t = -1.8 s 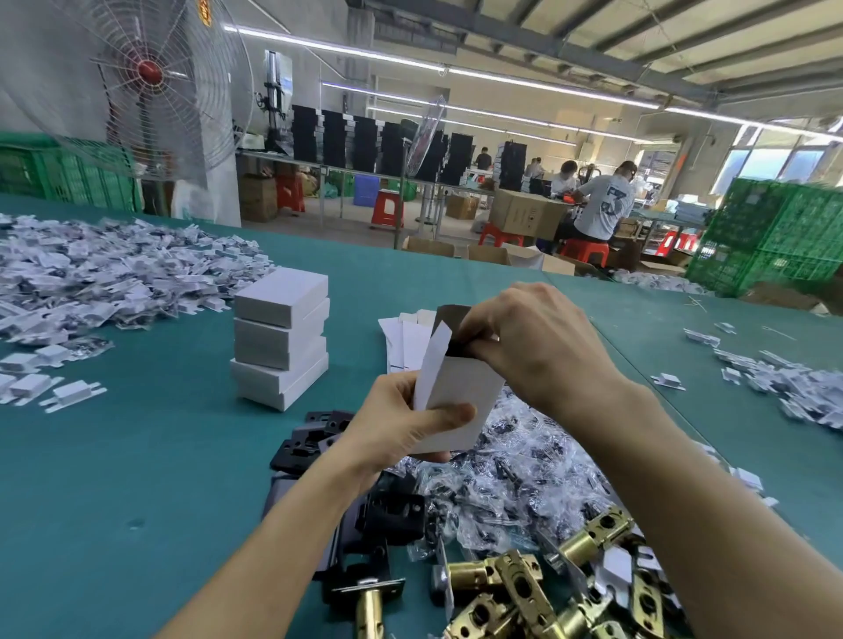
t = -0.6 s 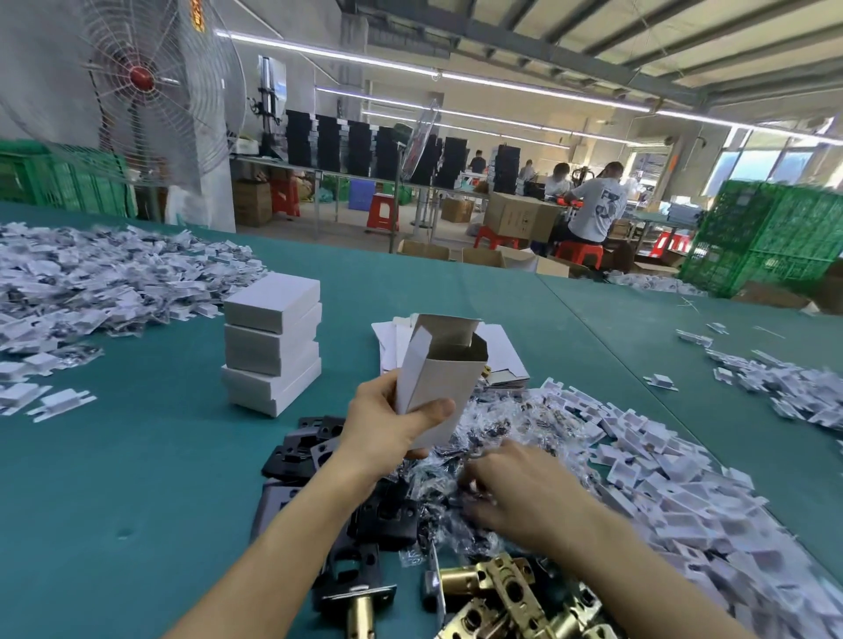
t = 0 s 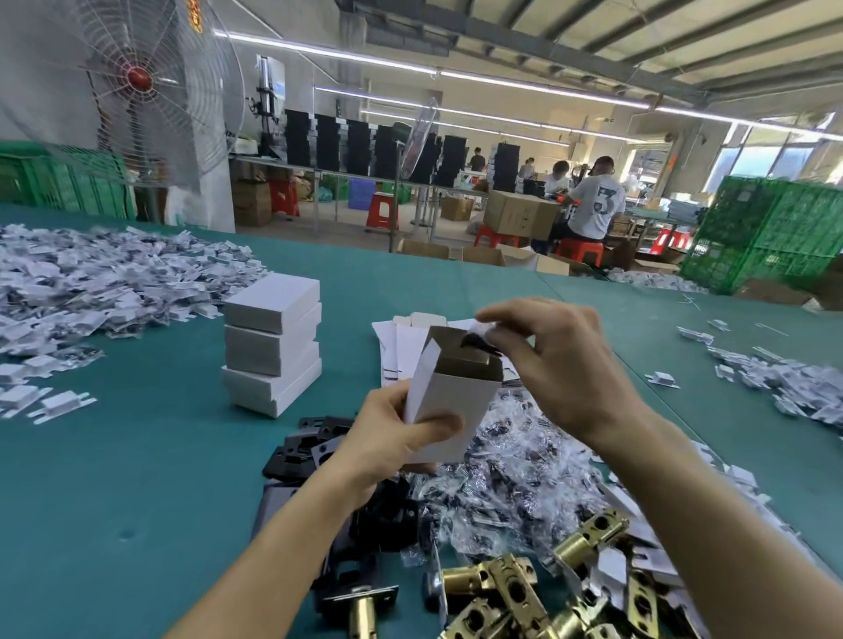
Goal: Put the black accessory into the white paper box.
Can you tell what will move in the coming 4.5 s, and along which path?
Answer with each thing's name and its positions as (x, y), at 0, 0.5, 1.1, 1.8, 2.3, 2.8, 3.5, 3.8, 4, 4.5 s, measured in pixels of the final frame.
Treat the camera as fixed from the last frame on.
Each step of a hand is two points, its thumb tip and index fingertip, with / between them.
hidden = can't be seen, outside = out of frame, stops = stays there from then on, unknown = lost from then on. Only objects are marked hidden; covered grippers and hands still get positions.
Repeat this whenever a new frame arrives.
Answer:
white paper box: (452, 402) (460, 406) (461, 413) (470, 458) (469, 459) (466, 465) (464, 465) (464, 461) (483, 406) (356, 308)
small clear bag of black screws: (479, 339) (457, 354) hidden hidden hidden hidden hidden hidden hidden hidden
left hand: (462, 422)/(453, 395) (479, 423)/(472, 393) (475, 425)/(474, 396) (487, 439)/(456, 377) (480, 431)/(466, 405) (477, 434)/(446, 403) (470, 414)/(468, 412) (476, 421)/(460, 389) (454, 390)/(437, 373) (332, 309)/(314, 299)
right hand: (488, 328)/(476, 316) (463, 346)/(454, 339) (495, 385)/(493, 352) (496, 426)/(482, 432) (517, 394)/(523, 398) (495, 424)/(480, 408) (494, 437)/(485, 421) (490, 425)/(491, 416) (528, 389)/(531, 386) (465, 414)/(464, 366)

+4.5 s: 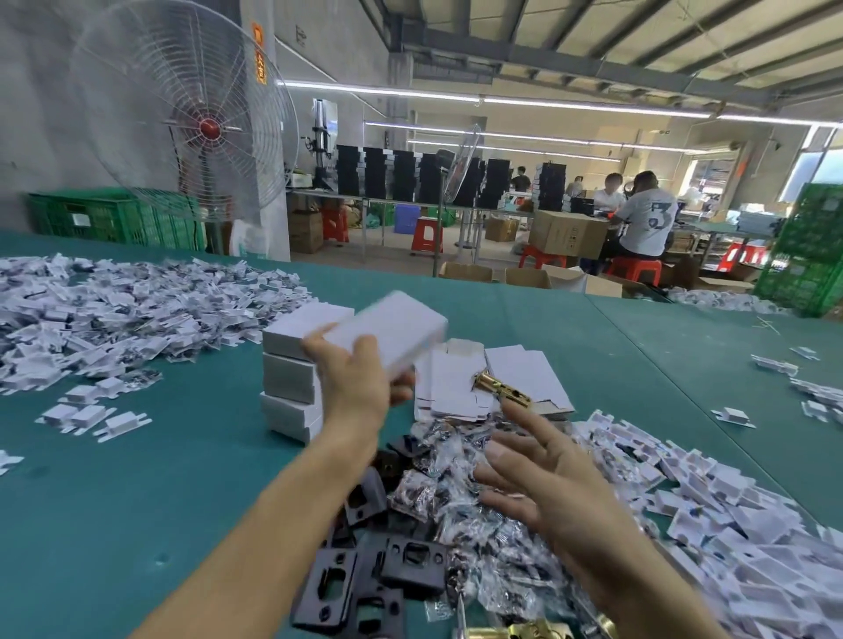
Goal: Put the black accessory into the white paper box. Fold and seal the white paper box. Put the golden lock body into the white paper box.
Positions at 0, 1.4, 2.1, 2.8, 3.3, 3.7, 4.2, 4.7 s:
white paper box: (389, 336) (321, 305) (309, 311) stops
white paper box: (456, 379) (456, 379) (449, 365) (456, 364) (455, 367) (457, 360) (460, 363) (462, 368)
golden lock body: (502, 389) (502, 389) (497, 388) (511, 382) (509, 382) (515, 376) (517, 373) (496, 389)
left hand: (361, 340)/(343, 330) (355, 332)/(336, 316) (487, 402)/(454, 402) (491, 394)/(463, 388) (463, 391)/(469, 382) (456, 377)/(459, 371) (470, 371)/(460, 379) (446, 363)/(449, 364)
right hand: (492, 456)/(493, 401) (509, 471)/(502, 466) (525, 388)/(514, 375) (521, 393)/(526, 400) (525, 392)/(530, 395) (527, 389)/(535, 400) (526, 389)/(535, 392) (511, 393)/(515, 389)

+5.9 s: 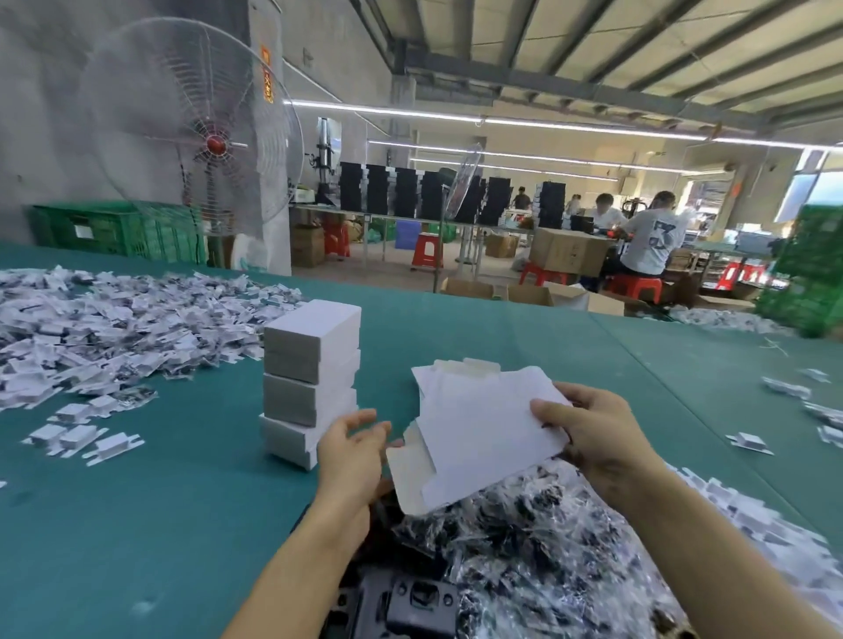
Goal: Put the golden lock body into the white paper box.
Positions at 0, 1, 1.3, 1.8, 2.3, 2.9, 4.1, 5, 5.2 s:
white paper box: (481, 435) (476, 501) (491, 522) (526, 530) (501, 515) (500, 528) (516, 481) (486, 451) (494, 443)
left hand: (380, 426)/(378, 412) (510, 464)/(512, 428) (502, 432)/(500, 424) (553, 485)/(524, 453) (538, 488)/(513, 421) (539, 507)/(469, 439) (578, 518)/(477, 397) (533, 474)/(493, 401) (555, 481)/(507, 385)
right hand: (532, 409)/(532, 397) (515, 445)/(509, 398) (519, 453)/(496, 436) (546, 432)/(515, 430) (543, 437)/(556, 433) (524, 465)/(524, 455) (531, 456)/(532, 427) (498, 458)/(488, 431) (508, 444)/(506, 428)

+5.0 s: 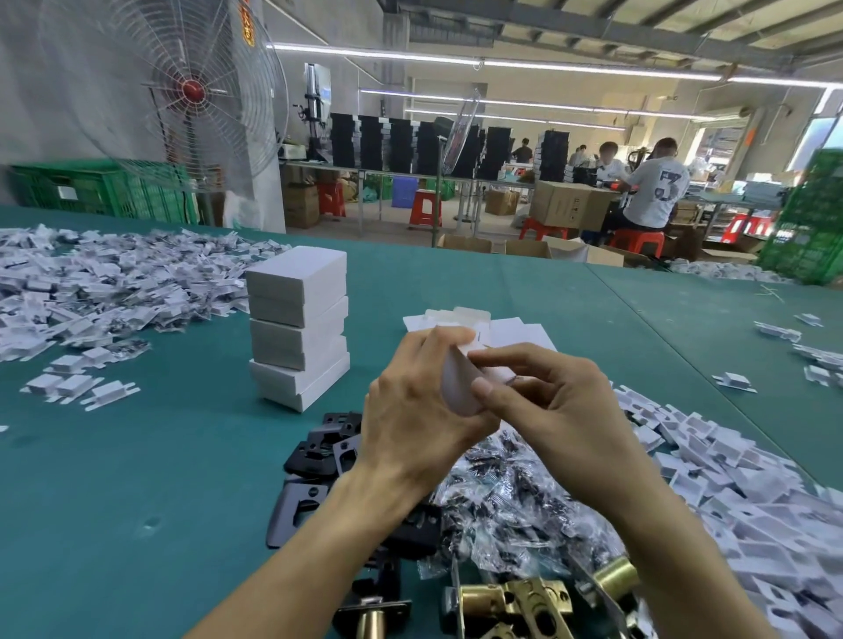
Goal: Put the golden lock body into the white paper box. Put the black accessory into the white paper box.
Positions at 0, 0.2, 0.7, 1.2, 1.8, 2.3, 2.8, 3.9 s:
white paper box: (464, 379) (471, 371) (436, 356) (422, 342) (416, 320) (453, 361) (467, 393) (481, 369)
golden lock body: (482, 599) (482, 599) (482, 599) (482, 599) (461, 597) (560, 349) (536, 344) hidden
left hand: (511, 402)/(473, 333) (531, 406)/(484, 314) (430, 301)/(490, 342) (476, 367)/(415, 323) (477, 348)/(402, 306) (488, 416)/(446, 342) (504, 450)/(482, 351) (496, 398)/(499, 369)
right hand: (474, 384)/(464, 358) (484, 371)/(481, 355) (479, 407)/(463, 356) (529, 456)/(505, 433) (456, 595)/(464, 566) (554, 353)/(558, 353) (491, 369)/(498, 346) (685, 480)/(672, 462)

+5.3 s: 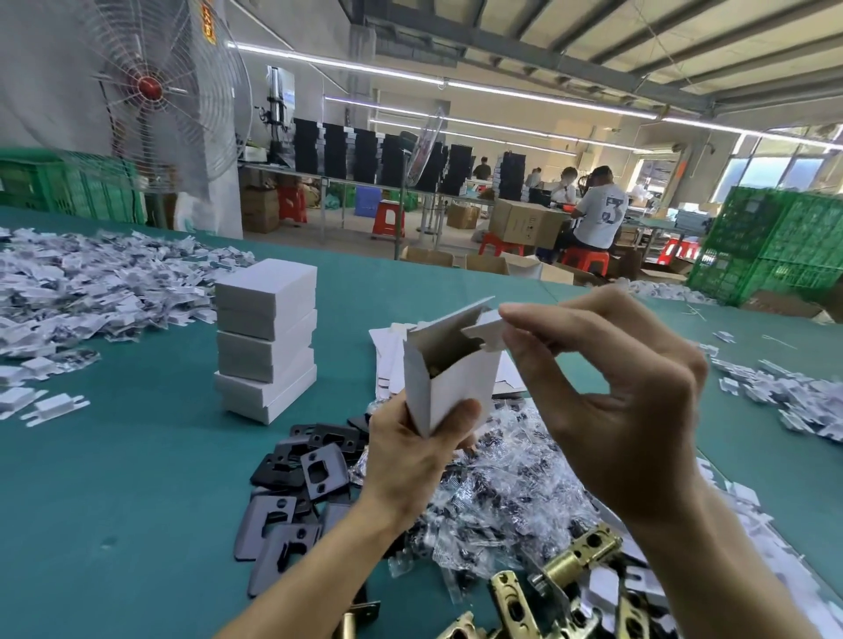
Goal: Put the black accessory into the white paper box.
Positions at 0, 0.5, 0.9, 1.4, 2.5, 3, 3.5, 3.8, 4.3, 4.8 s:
white paper box: (452, 375) (464, 382) (459, 384) (365, 316) (367, 321) (388, 333) (421, 355) (432, 364) (437, 363) (411, 349)
black strike plate: hidden hidden hidden hidden hidden (463, 467) (501, 354) (442, 341) (441, 346) hidden
left hand: (483, 402)/(476, 385) (487, 409)/(465, 419) (482, 406)/(467, 423) (387, 330)/(369, 337) (382, 324)/(367, 330) (402, 339)/(392, 338) (428, 405)/(425, 373) (448, 401)/(437, 384) (452, 403)/(441, 393) (432, 380)/(414, 361)
right hand: (517, 324)/(510, 304) (501, 329)/(511, 317) (508, 348)/(480, 348) (428, 459)/(422, 461) (334, 457)/(335, 444) (441, 501)/(439, 469) (500, 354)/(493, 348) (468, 339)/(434, 300) (455, 334)/(444, 322) (506, 338)/(484, 336)

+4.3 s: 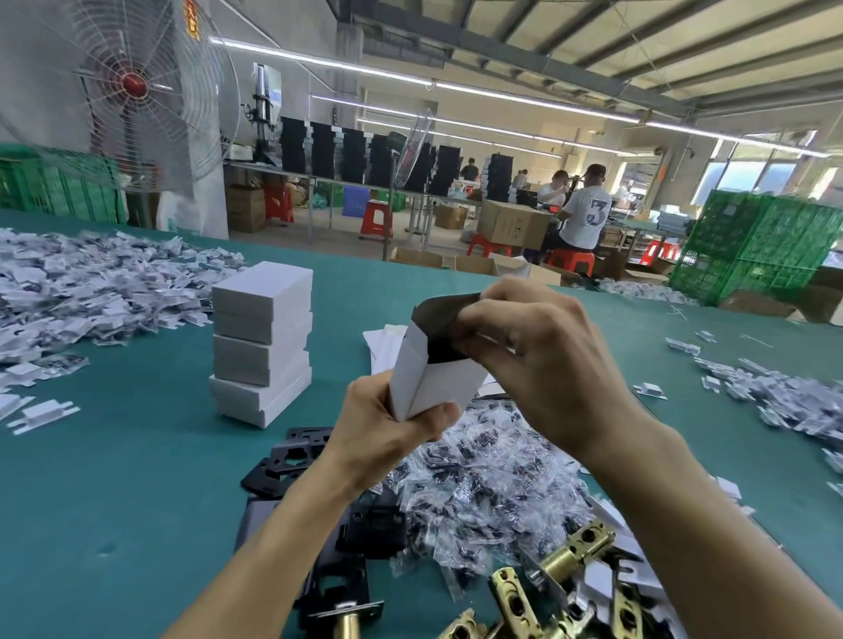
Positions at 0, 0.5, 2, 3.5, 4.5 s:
white paper box: (437, 366) (411, 353) (448, 392) (477, 455) (483, 461)
left hand: (453, 405)/(441, 396) (432, 383)/(413, 364) (458, 412)/(459, 394) (479, 440)/(436, 390) (480, 442)/(457, 400)
right hand: (457, 338)/(446, 327) (504, 342)/(483, 340) (458, 365)/(459, 380) (501, 439)/(505, 406) (503, 437)/(494, 420)

